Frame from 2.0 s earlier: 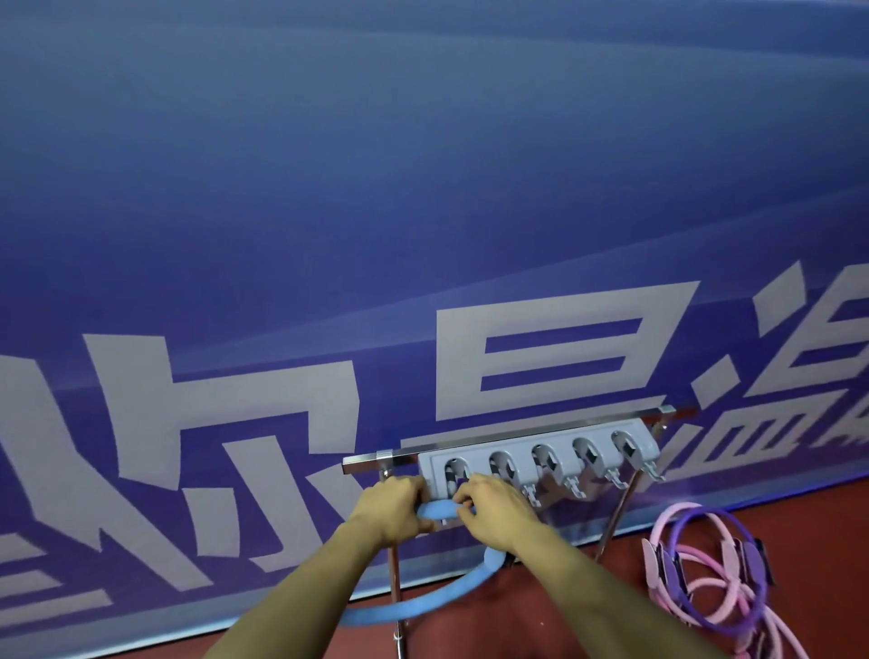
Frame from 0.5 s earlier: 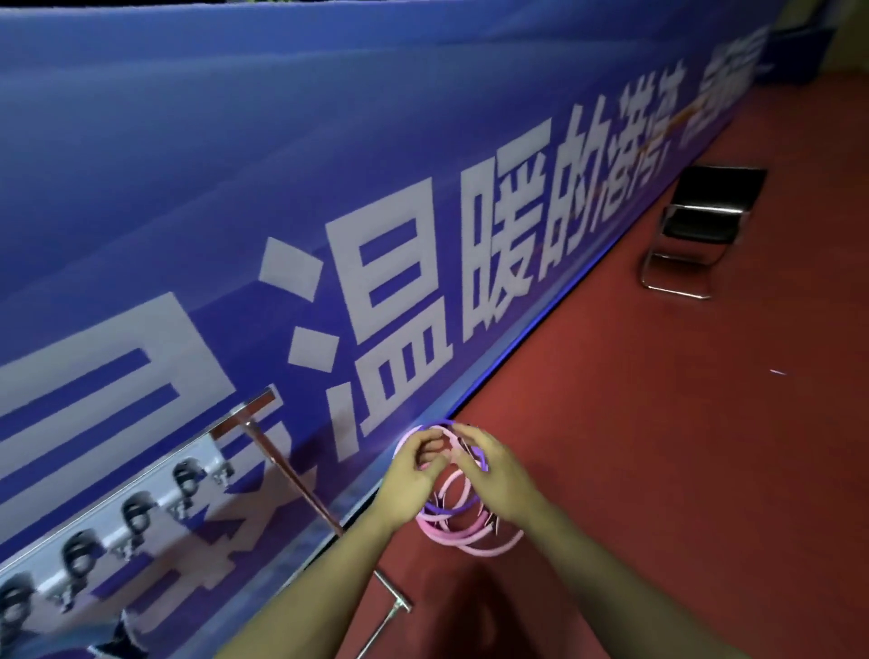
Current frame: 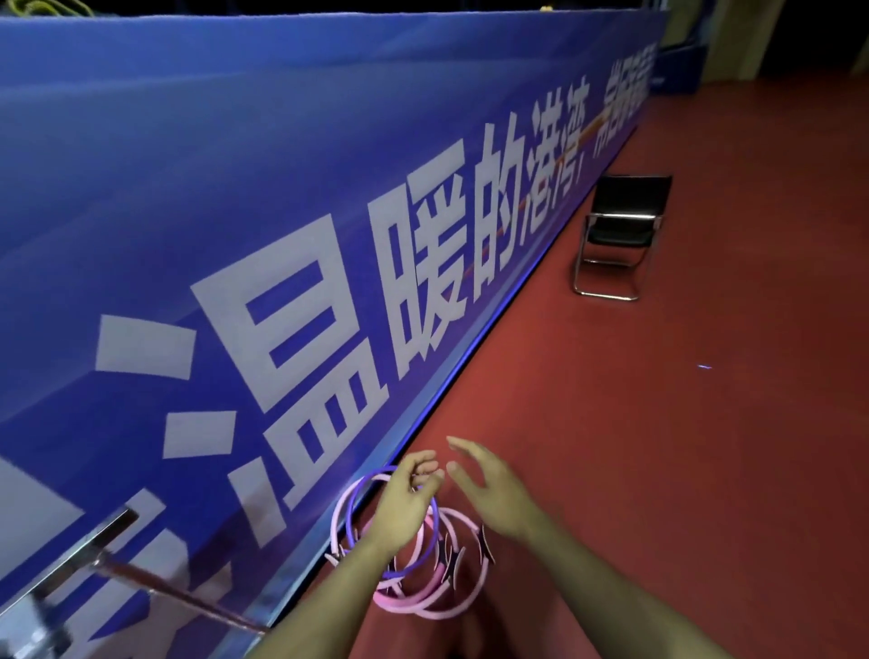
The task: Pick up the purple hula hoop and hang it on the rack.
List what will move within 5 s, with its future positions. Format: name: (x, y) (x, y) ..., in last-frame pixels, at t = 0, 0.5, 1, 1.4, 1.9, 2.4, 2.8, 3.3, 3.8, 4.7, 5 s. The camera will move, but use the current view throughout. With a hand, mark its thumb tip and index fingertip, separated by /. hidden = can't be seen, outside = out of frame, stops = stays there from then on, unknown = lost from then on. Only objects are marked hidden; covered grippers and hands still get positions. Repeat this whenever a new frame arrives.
purple hoop with grip pads: (392, 523) (392, 523) (392, 523) (392, 523) (392, 523) (392, 523) (385, 518) (383, 485) (310, 410) outside outside
left hand: (442, 475)/(439, 458) (412, 371)/(410, 361) (370, 346)/(365, 341) (354, 384)/(347, 384) (347, 454)/(342, 453) (358, 494)/(354, 492) (358, 493)/(352, 490) (341, 445)/(327, 448) (260, 362)/(243, 389) outside outside
right hand: (448, 464)/(446, 440) (419, 361)/(419, 350) (382, 335)/(376, 332) (372, 374)/(365, 375) (370, 448)/(366, 447) (379, 480)/(373, 473) (376, 471)/(372, 470) (349, 440)/(344, 441) (267, 361)/(255, 361) outside outside

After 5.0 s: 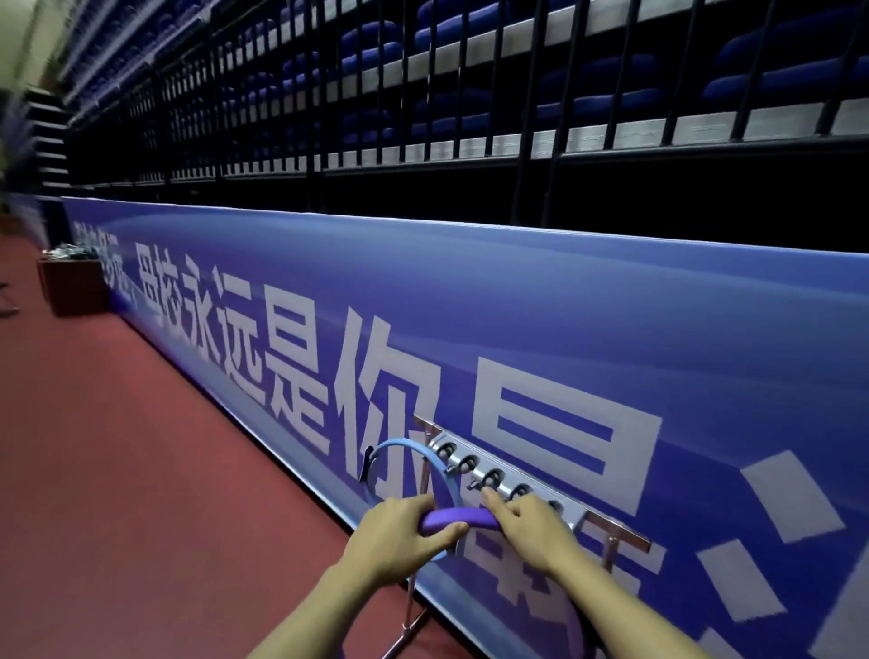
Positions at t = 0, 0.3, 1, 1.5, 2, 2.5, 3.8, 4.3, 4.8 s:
purple hoop with grip pads: (462, 611) (444, 567) (400, 509) (400, 487) (404, 476) (402, 472) (419, 492) (419, 492) hidden
left hand: (463, 526)/(420, 535) (434, 490)/(402, 509) (434, 460)/(407, 467) (434, 456)/(415, 457) (436, 452)/(415, 454) (435, 458)/(417, 459) (637, 656)/(643, 651) outside outside
right hand: (483, 490)/(521, 541) (490, 485)/(512, 521) (447, 478)/(440, 474) (448, 469)/(449, 467) (452, 462)/(456, 463) (450, 468)/(453, 467) outside outside outside

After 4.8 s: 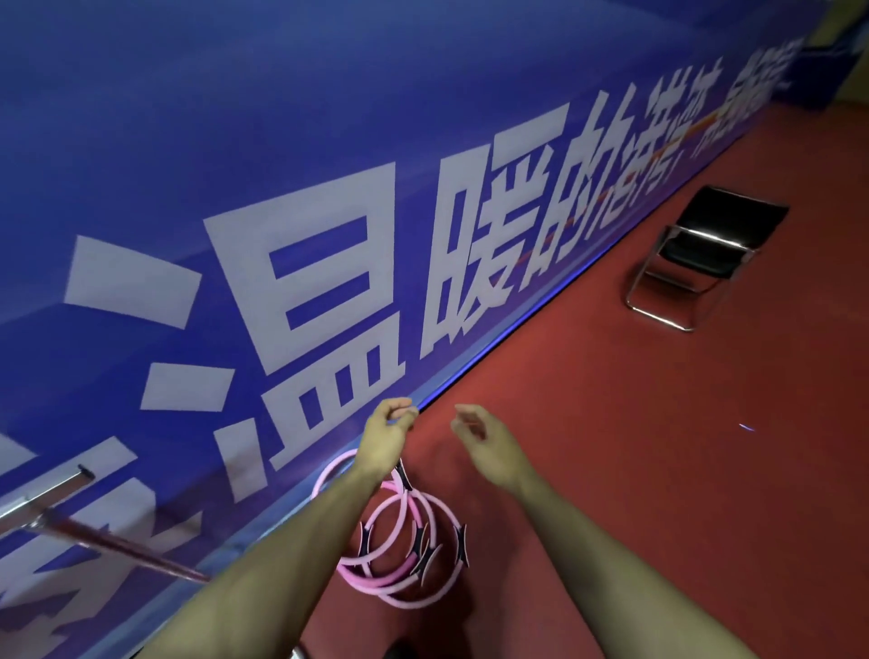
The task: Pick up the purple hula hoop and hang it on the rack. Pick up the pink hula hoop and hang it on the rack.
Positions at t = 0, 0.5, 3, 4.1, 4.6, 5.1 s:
light pink hoop with grip pads: (358, 505) (358, 505) (356, 475) (364, 418) hidden hidden
left hand: (414, 412)/(414, 407) (393, 354)/(393, 351) (261, 413)/(263, 410) (225, 160)/(182, 215) unknown
right hand: (451, 425)/(451, 412) (419, 366)/(418, 359) (292, 447)/(296, 446) (171, 255)/(232, 262) unknown

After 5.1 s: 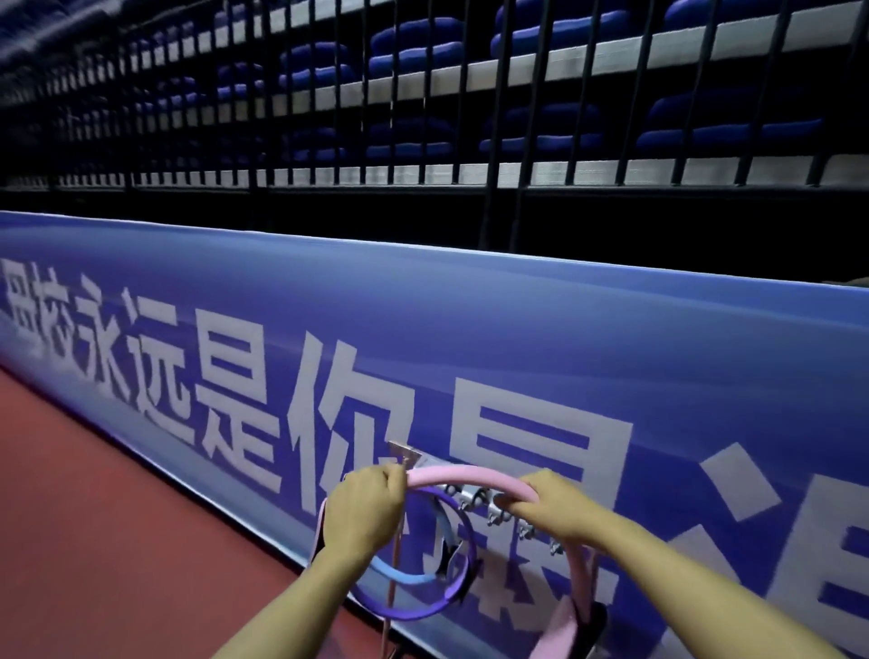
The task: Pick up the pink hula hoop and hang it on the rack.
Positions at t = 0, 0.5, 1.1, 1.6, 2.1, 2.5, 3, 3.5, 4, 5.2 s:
light pink hoop with grip pads: (455, 591) (440, 570) (446, 570) (439, 561) (441, 560) (443, 552) (440, 560) (432, 564) stops
left hand: (377, 467)/(383, 471) (447, 465)/(445, 470) (467, 494)/(452, 501) (463, 498)/(447, 499) (460, 498)/(460, 491) (464, 491)/(460, 488) (458, 503)/(451, 496) (461, 501)/(448, 500) (509, 513)/(507, 519) outside
right hand: (503, 505)/(512, 514) (461, 486)/(477, 495) (461, 503)/(464, 498) (454, 496)/(465, 499) (466, 498)/(470, 495) (470, 493)/(472, 488) (464, 505)/(468, 497) (479, 508)/(469, 506) (514, 532)/(516, 526) outside

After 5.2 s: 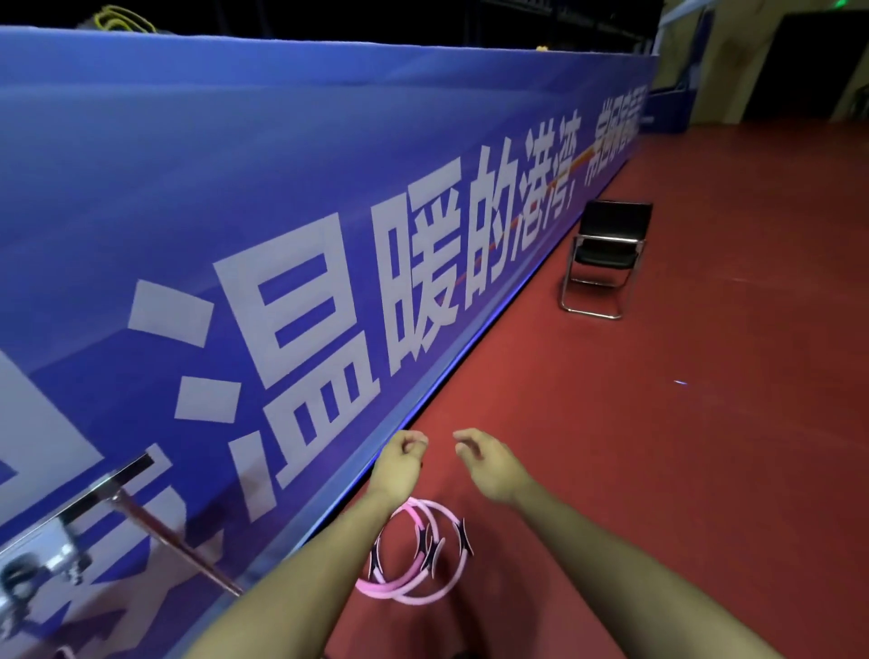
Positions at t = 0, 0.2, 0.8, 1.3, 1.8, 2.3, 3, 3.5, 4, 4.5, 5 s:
hot pink hoop with grip pads: (387, 546) (387, 546) (387, 546) (387, 546) (387, 546) (387, 546) (387, 546) (387, 546) (383, 539) (381, 508) (357, 443)
left hand: (423, 440)/(428, 442) (423, 408)/(428, 410) (428, 331)/(432, 332) (406, 321)/(405, 321) (384, 361)/(381, 360) (341, 387)/(339, 385) (311, 467)/(314, 468) (328, 516)/(331, 515) (328, 528)/(332, 525) (333, 474)/(336, 473) (309, 385)/(312, 383)
right hand: (459, 448)/(454, 438) (453, 417)/(447, 411) (453, 335)/(448, 334) (431, 312)/(424, 313) (404, 343)/(394, 348) (356, 380)/(349, 385) (347, 490)/(345, 492) (367, 575)/(367, 571) (368, 581)/(370, 578) (357, 515)/(362, 514) (324, 436)/(343, 429)

